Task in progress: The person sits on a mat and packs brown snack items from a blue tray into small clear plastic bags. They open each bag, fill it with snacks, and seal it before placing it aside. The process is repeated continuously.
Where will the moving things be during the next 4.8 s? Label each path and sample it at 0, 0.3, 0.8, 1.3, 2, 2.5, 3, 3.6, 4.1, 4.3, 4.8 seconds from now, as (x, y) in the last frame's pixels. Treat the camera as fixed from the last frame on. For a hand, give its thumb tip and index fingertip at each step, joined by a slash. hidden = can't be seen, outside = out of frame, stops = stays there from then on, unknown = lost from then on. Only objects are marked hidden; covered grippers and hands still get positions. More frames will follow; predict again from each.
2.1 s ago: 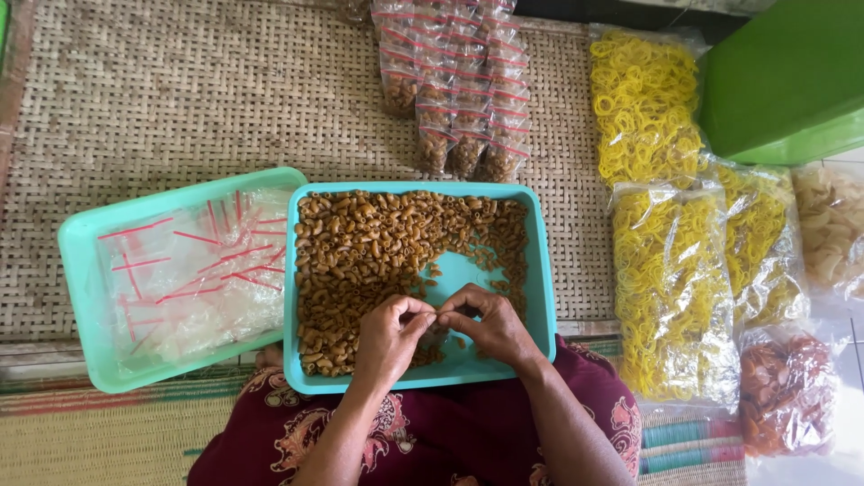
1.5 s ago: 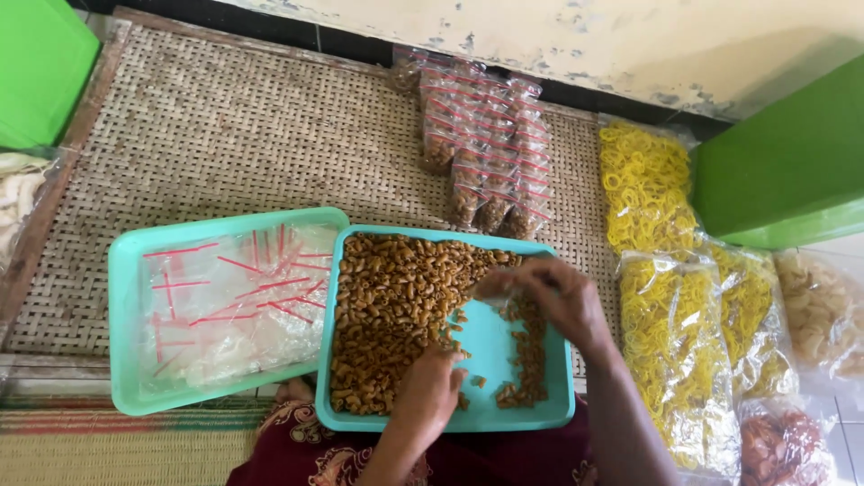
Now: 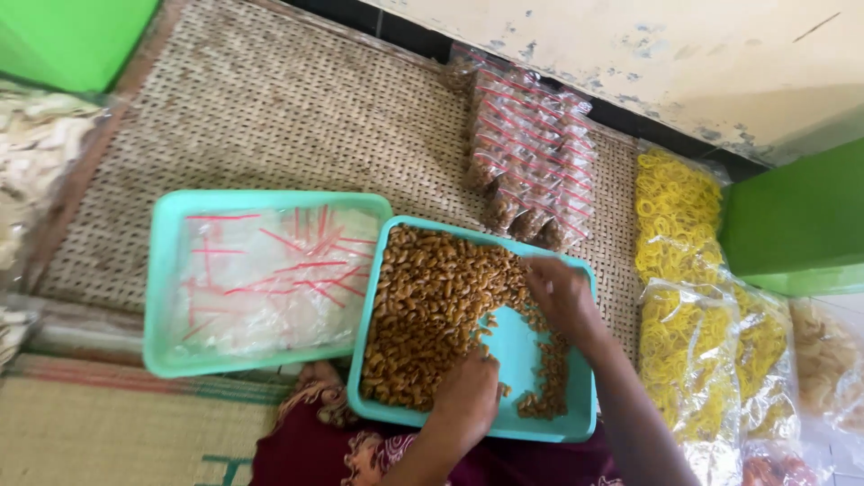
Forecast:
small clear zip bag with red strip: hidden hidden hidden hidden hidden (324, 279) (470, 388) (507, 414) (501, 422) (513, 384) (534, 381)
left hand: (500, 386)/(491, 380) (478, 357)/(487, 346) (315, 310)/(298, 282) (312, 302)/(308, 275) (345, 303)/(330, 274) (326, 274)/(322, 270) (457, 381)/(447, 366) (503, 408)/(487, 399) (512, 408)/(496, 389) (492, 401)/(487, 392) (509, 413)/(492, 398)
right hand: (531, 270)/(523, 262) (509, 372)/(504, 357) (502, 370)/(497, 348) (503, 371)/(498, 346) (501, 371)/(495, 344) (501, 368)/(495, 344) (495, 397)/(489, 363) (520, 435)/(523, 409) (519, 434)/(522, 429) (542, 400)/(543, 389) (565, 393)/(564, 384)

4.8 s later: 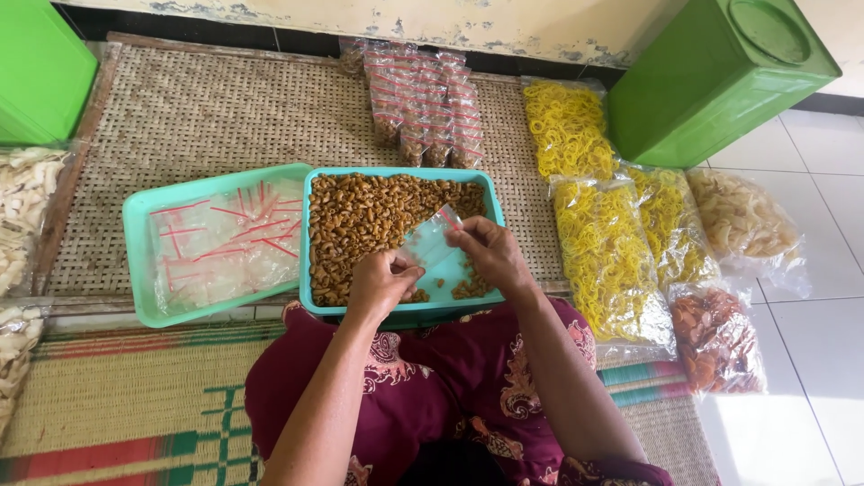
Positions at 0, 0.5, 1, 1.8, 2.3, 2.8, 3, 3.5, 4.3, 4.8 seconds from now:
small clear zip bag with red strip: (431, 240) (431, 248) (421, 254) (397, 237) (393, 238) (396, 255) (402, 259) (405, 266) (391, 240) (391, 233)
left hand: (421, 272)/(411, 271) (404, 268)/(409, 267) (413, 263)/(412, 255) (385, 244)/(390, 243) (380, 243)/(387, 245) (382, 252)/(389, 258) (386, 258)/(392, 260) (391, 267)/(403, 269) (374, 247)/(383, 243) (377, 245)/(387, 241)
right hand: (449, 236)/(450, 234) (454, 242)/(454, 242) (425, 252)/(426, 253) (416, 289)/(411, 256) (386, 301)/(385, 286) (401, 302)/(395, 295) (418, 300)/(412, 295) (408, 253)/(400, 250) (420, 287)/(429, 246) (406, 263)/(405, 250)

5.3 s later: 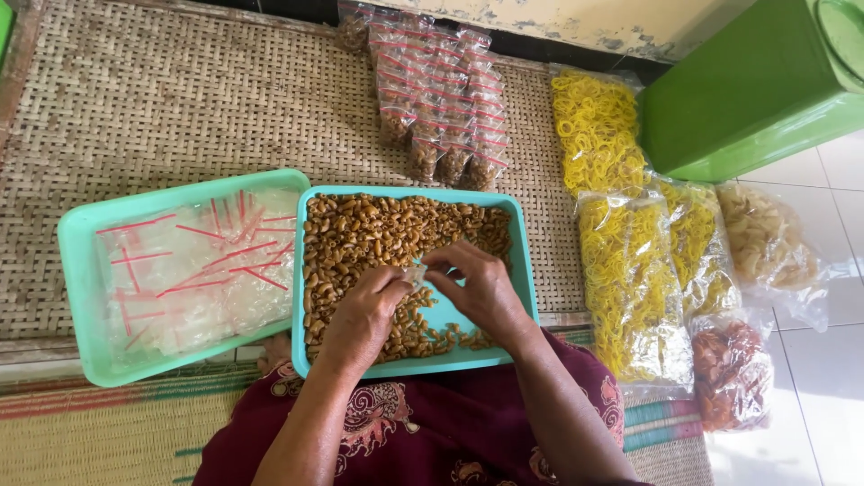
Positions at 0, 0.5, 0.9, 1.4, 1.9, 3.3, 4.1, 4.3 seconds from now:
right hand: (424, 273)/(420, 260) (409, 253)/(399, 219) (425, 257)/(417, 249) (419, 272)/(412, 270) (443, 299)/(456, 251) (438, 310)/(449, 260) (437, 273)/(431, 267) (424, 275)/(418, 266)

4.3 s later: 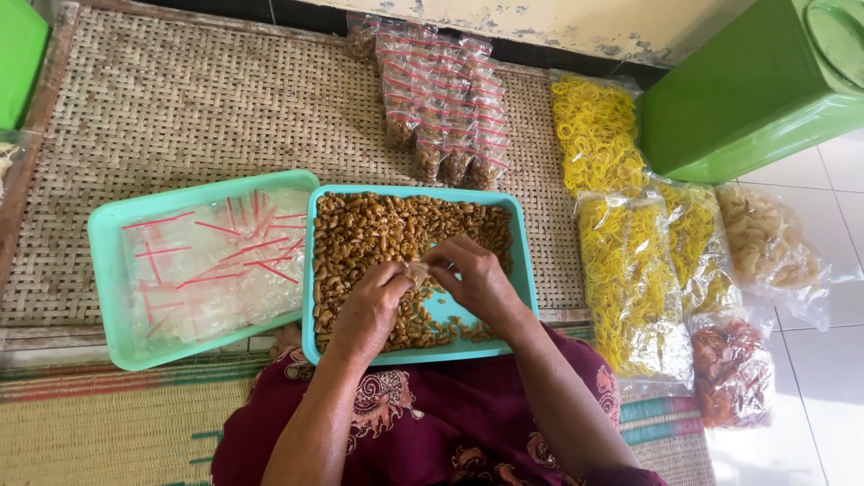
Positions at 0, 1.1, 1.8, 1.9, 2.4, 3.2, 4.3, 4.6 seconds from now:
right hand: (428, 269)/(422, 260) (421, 341)/(412, 318) (429, 289)/(425, 281) (421, 285)/(415, 275) (432, 305)/(440, 263) (430, 253)/(425, 242) (411, 271)/(410, 241) (425, 265)/(420, 257)

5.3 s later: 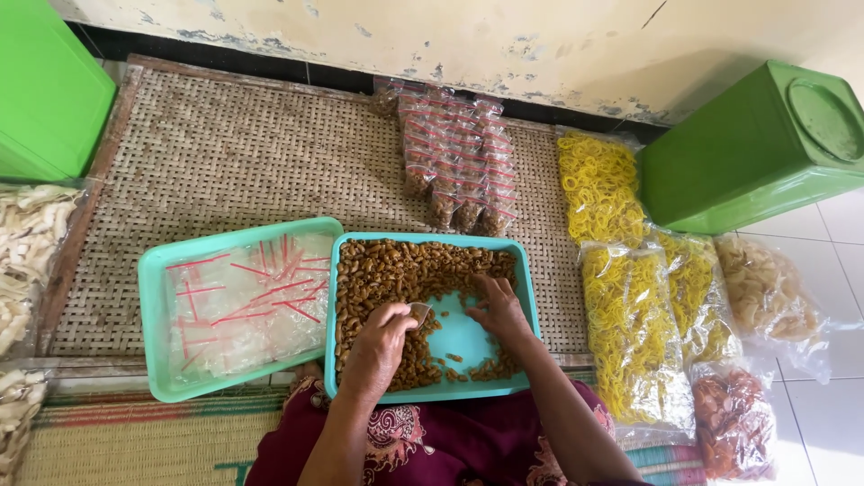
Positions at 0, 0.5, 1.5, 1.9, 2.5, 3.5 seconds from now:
right hand: (468, 312)/(476, 277) (426, 291)/(427, 265) (449, 315)/(452, 280) (429, 312)/(433, 272) (433, 301)/(431, 292) (416, 311)/(427, 265)

